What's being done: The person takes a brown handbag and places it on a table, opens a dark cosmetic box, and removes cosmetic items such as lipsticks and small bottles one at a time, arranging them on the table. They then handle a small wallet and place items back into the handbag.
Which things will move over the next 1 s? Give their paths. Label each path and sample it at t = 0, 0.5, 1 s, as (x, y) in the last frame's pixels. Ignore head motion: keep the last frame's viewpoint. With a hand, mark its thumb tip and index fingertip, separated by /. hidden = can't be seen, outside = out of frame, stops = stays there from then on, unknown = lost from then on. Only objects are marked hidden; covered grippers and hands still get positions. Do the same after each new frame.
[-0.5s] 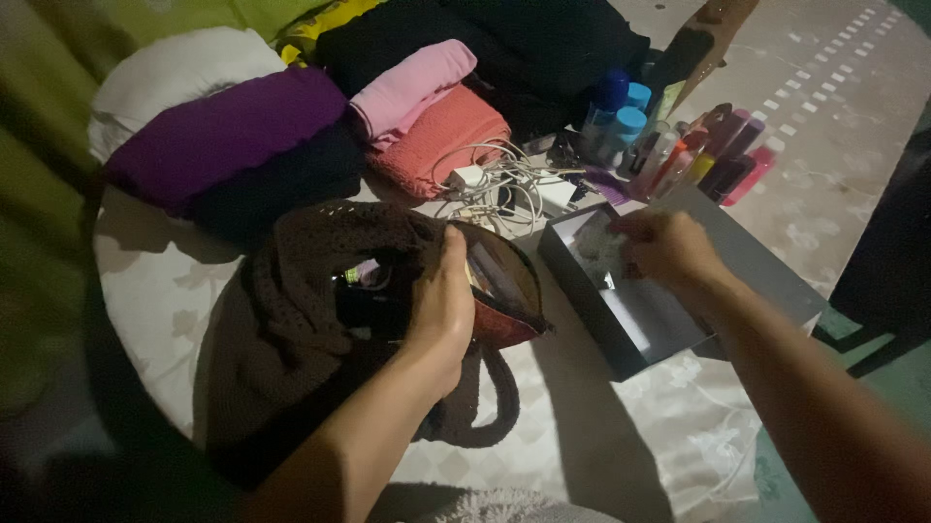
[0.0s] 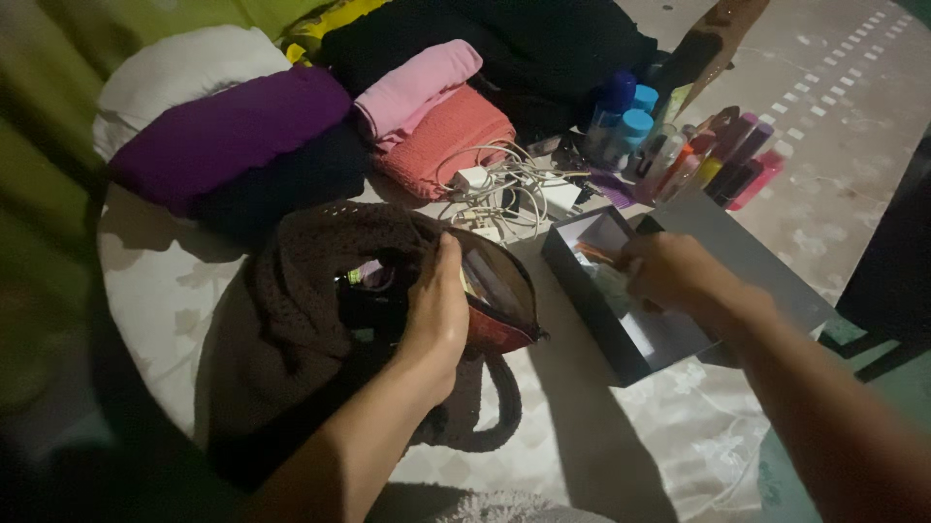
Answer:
small clear plastic packet: (610, 279) (620, 304) (629, 313)
right hand: (639, 279)/(623, 272) (594, 273)/(580, 249) (613, 276)/(590, 257)

